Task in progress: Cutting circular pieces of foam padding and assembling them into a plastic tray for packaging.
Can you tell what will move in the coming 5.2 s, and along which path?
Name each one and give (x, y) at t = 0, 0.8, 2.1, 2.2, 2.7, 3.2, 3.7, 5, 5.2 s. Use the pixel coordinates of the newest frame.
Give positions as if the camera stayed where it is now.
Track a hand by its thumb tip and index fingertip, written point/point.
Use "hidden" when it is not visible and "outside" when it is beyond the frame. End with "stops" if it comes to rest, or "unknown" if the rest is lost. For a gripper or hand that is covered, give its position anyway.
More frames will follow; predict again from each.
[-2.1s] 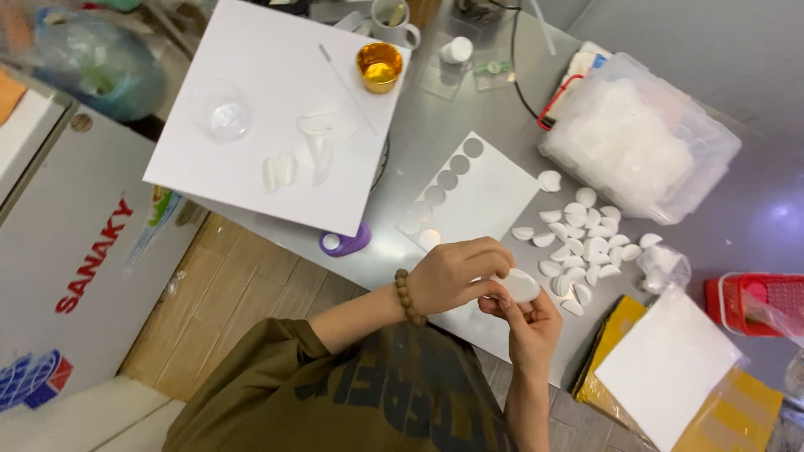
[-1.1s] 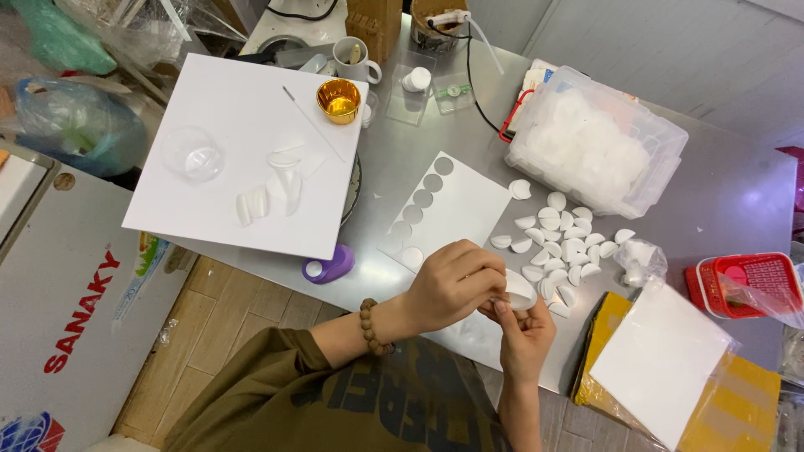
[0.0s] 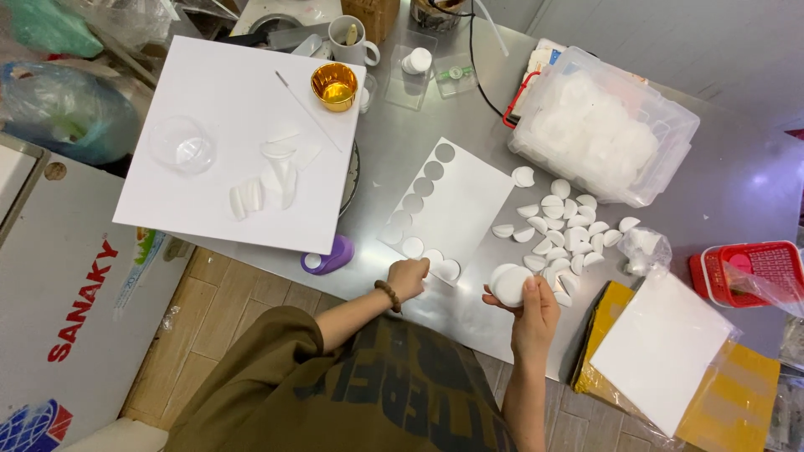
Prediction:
stack of white foam discs: (510, 284) (502, 262) (496, 261) (496, 260) (494, 259) (502, 273) (478, 274) (470, 275) (467, 275)
left hand: (420, 285)/(423, 275) (492, 271)/(503, 241) (481, 250)/(481, 236) (483, 251)/(483, 223) (490, 277)/(489, 252) (463, 226)/(475, 233) (476, 255)/(478, 254) (470, 258)/(469, 228) (470, 259)/(469, 229)
right hand: (533, 279)/(511, 281) (521, 264)/(503, 269) (514, 268)/(498, 263) (514, 269)/(498, 263) (515, 272)/(498, 262) (516, 274)/(501, 268) (492, 279)/(488, 274) (480, 281)/(480, 272) (479, 280)/(478, 272)

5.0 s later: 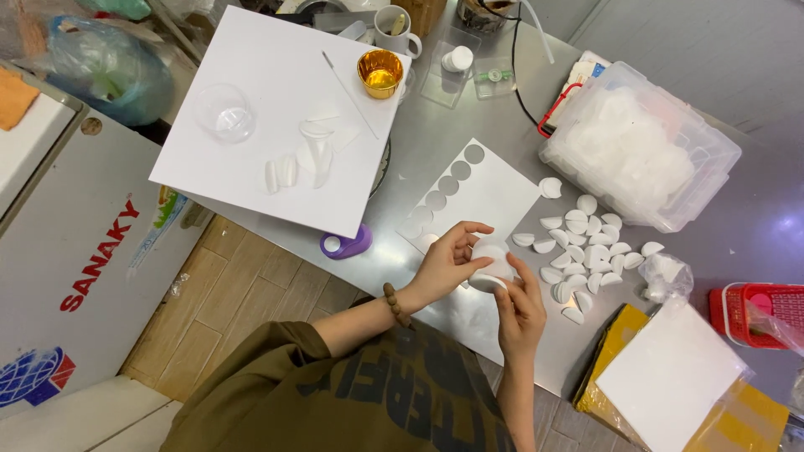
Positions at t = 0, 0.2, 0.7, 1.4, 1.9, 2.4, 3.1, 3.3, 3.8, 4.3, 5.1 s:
stack of white foam discs: (487, 280) (485, 279) (483, 273) (501, 279) (527, 276) (496, 273) (512, 275) (504, 278) (503, 280) (509, 277) (510, 277)
thin translucent discs: (491, 254) (490, 253) (486, 252) (458, 224) (413, 240) stops
left hand: (490, 263)/(492, 233) (490, 264)/(492, 234) (486, 259)/(488, 227) (452, 219)/(451, 206) (407, 238)/(412, 228) (486, 254)/(493, 245) (431, 279)/(431, 276) (431, 285)/(431, 280) (428, 285)/(422, 277) (411, 255)/(405, 240) (407, 250)/(404, 245)
right hand: (497, 287)/(497, 278) (496, 286)/(495, 278) (492, 277)/(489, 269) (506, 284)/(506, 279) (537, 285)/(531, 278) (505, 280)/(501, 273) (522, 279)/(512, 277) (515, 282)/(504, 281) (515, 283)/(505, 278) (521, 281)/(512, 278) (521, 279)/(510, 278)

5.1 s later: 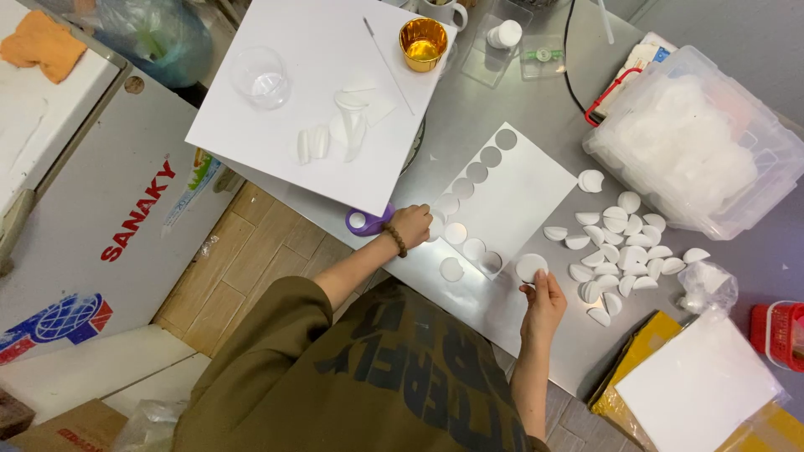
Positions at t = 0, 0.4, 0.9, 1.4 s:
stack of white foam discs: (531, 267) (526, 262) (513, 265) (519, 272)
left hand: (426, 231)/(423, 226) (429, 242)/(432, 219) (507, 254)/(522, 257) (513, 259)/(522, 267)
right hand: (543, 271)/(532, 268) (537, 268)/(525, 266) (523, 270)/(534, 268) (531, 277)/(542, 277)

